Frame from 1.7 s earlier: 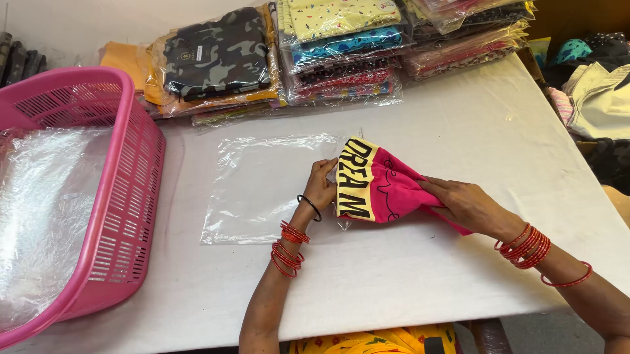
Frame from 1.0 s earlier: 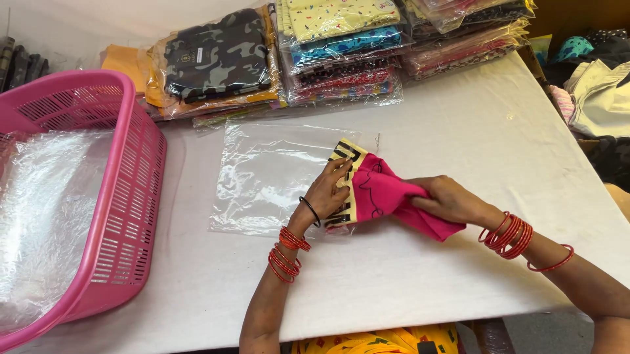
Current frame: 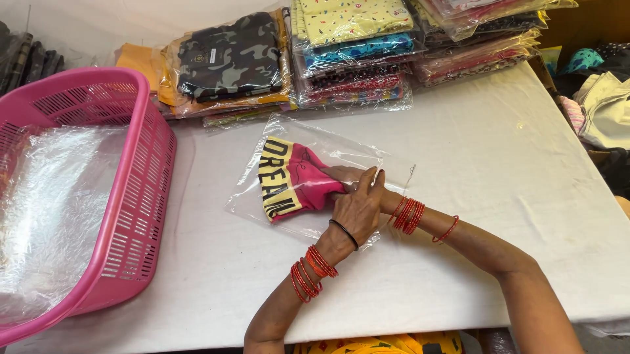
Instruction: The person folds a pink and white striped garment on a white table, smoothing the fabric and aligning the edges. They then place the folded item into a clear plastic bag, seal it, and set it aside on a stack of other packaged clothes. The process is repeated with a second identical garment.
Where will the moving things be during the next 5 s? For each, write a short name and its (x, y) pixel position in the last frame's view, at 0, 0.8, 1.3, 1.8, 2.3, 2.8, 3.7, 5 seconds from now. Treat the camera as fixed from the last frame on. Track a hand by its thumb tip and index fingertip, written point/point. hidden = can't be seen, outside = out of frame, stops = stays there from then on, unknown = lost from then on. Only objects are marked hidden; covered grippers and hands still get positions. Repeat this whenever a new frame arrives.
magenta DREAM T-shirt: (305, 180) (335, 183) (339, 181) (328, 177) (327, 177) (324, 176) (319, 169) (328, 182)
clear plastic bag: (317, 182) (335, 188) (340, 187) (337, 184) (339, 186) (332, 183) (329, 180) (332, 187)
left hand: (370, 205)/(376, 172) (382, 218)/(391, 190) (382, 229)/(393, 195) (387, 231)/(403, 195) (361, 189)/(366, 166) (297, 183)/(290, 163) (279, 179)/(270, 168) (362, 239)/(355, 192)
right hand: (339, 200)/(326, 171) (389, 198)/(379, 168) (370, 242)/(349, 206) (342, 226)/(326, 193) (374, 237)/(356, 211) (353, 232)/(328, 216) (346, 213)/(336, 199) (376, 227)/(367, 194)

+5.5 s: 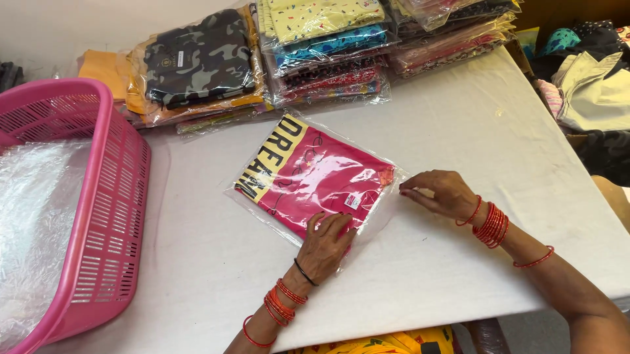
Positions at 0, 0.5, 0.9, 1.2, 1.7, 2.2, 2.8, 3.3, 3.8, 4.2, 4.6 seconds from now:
magenta DREAM T-shirt: (315, 179) (317, 177) (338, 160) (340, 159) (344, 164) (344, 167) (344, 166) (345, 164) (349, 166) (349, 165) (349, 178)
clear plastic bag: (317, 183) (320, 181) (342, 168) (344, 168) (349, 172) (349, 174) (348, 172) (348, 171) (349, 167) (349, 166) (349, 178)
left hand: (347, 247)/(354, 229) (354, 255)/(358, 243) (342, 250)/(335, 243) (342, 240)/(331, 223) (320, 237)/(310, 241) (315, 240)/(296, 243) (308, 241)/(309, 225) (307, 248)/(310, 230) (300, 237)/(302, 220) (282, 224)/(285, 218) (264, 200)/(265, 185)
right hand: (407, 195)/(405, 190) (411, 186)/(399, 172) (411, 204)/(407, 184) (418, 200)/(411, 188) (425, 200)/(426, 194) (416, 203)/(411, 193) (420, 199)/(409, 192) (424, 197)/(415, 193) (428, 200)/(418, 183) (428, 198)/(420, 191) (372, 250)/(371, 244)

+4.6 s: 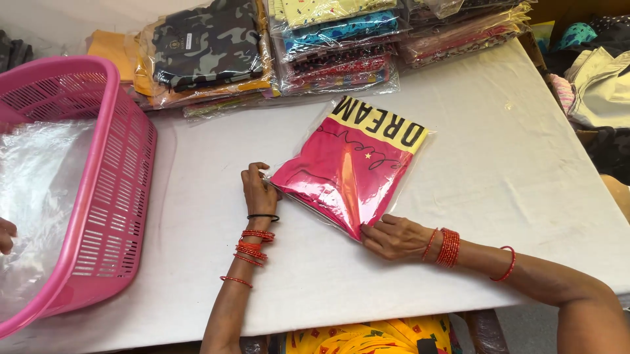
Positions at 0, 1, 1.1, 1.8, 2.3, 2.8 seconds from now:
magenta DREAM T-shirt: (352, 165) (332, 171) (330, 172) (324, 185) (215, 24) (207, 23)
clear plastic bag: (352, 165) (332, 172) (330, 174) (327, 187) (215, 27) (207, 25)
left hand: (267, 185)/(269, 170) (292, 209)/(277, 178) (292, 207)/(282, 180) (270, 212)/(263, 182) (169, 70)/(153, 37) (174, 57)/(168, 43)
right hand: (372, 238)/(372, 232) (303, 234)/(305, 211) (337, 185)/(337, 153) (374, 182)/(364, 152) (279, 30)/outside (257, 45)/(273, 33)

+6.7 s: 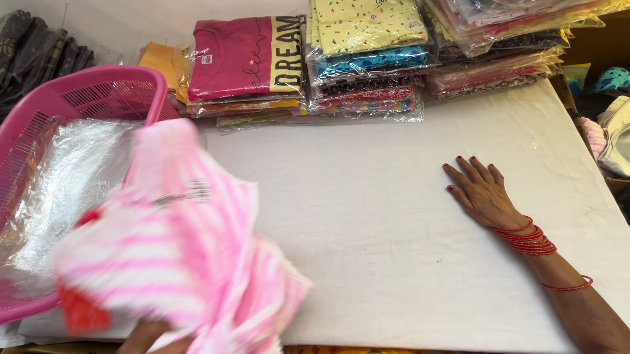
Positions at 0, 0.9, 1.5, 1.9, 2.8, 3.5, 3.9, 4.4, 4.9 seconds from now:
pink and white striped top: hidden (334, 227) (329, 219) (322, 205) (369, 161) (348, 169) (401, 202) (406, 230) (392, 223)
right hand: (450, 191)/(446, 167) (383, 210)/(377, 173) (364, 165)/(352, 156) (391, 181)/(375, 149) (456, 115)/(480, 80) (441, 205)/(425, 200) (551, 248)/(535, 244) (542, 218)/(523, 210) (434, 139)/(438, 118)

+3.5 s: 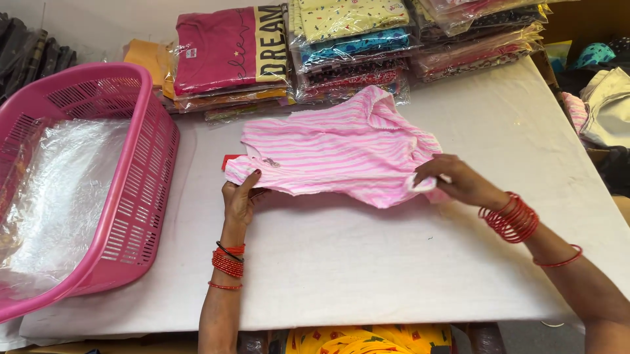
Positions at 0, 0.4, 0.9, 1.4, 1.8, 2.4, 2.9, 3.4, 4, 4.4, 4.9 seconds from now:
pink and white striped top: (340, 152) (393, 182) (399, 207) (387, 205) (391, 202) (390, 221) (404, 214) (417, 223) (415, 212) (418, 208) (412, 200)
left hand: (257, 173)/(251, 166) (303, 246)/(304, 243) (289, 240)/(279, 235) (391, 128)/(388, 109) (396, 116)/(395, 106) (406, 115)/(404, 111) (414, 93)/(406, 88) (439, 100)/(435, 95) (397, 157)/(398, 141) (317, 170)/(310, 150) (296, 169)/(291, 162)
right hand: (432, 182)/(416, 178) (539, 218)/(525, 215) (529, 189)/(511, 183) (424, 120)/(426, 99) (429, 99)/(429, 94) (448, 137)/(443, 125) (525, 316)/(524, 293) (538, 344)/(545, 343) (523, 232)/(527, 227) (551, 208)/(573, 185) (479, 129)/(493, 125)

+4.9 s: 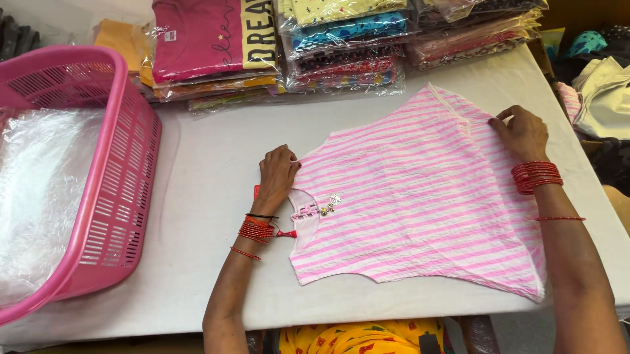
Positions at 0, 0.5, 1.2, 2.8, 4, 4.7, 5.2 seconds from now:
pink and white striped top: (418, 197) (410, 197) (410, 197) (477, 202) (331, 161) (365, 221) (368, 226)
left hand: (298, 164)/(293, 157) (290, 156)/(286, 146) (314, 269)/(321, 250) (284, 187)/(289, 154) (275, 225)/(275, 218) (270, 281)/(256, 275) (385, 149)/(369, 133)
right hand: (486, 124)/(499, 121) (463, 156)/(466, 128) (492, 220)/(504, 206) unknown

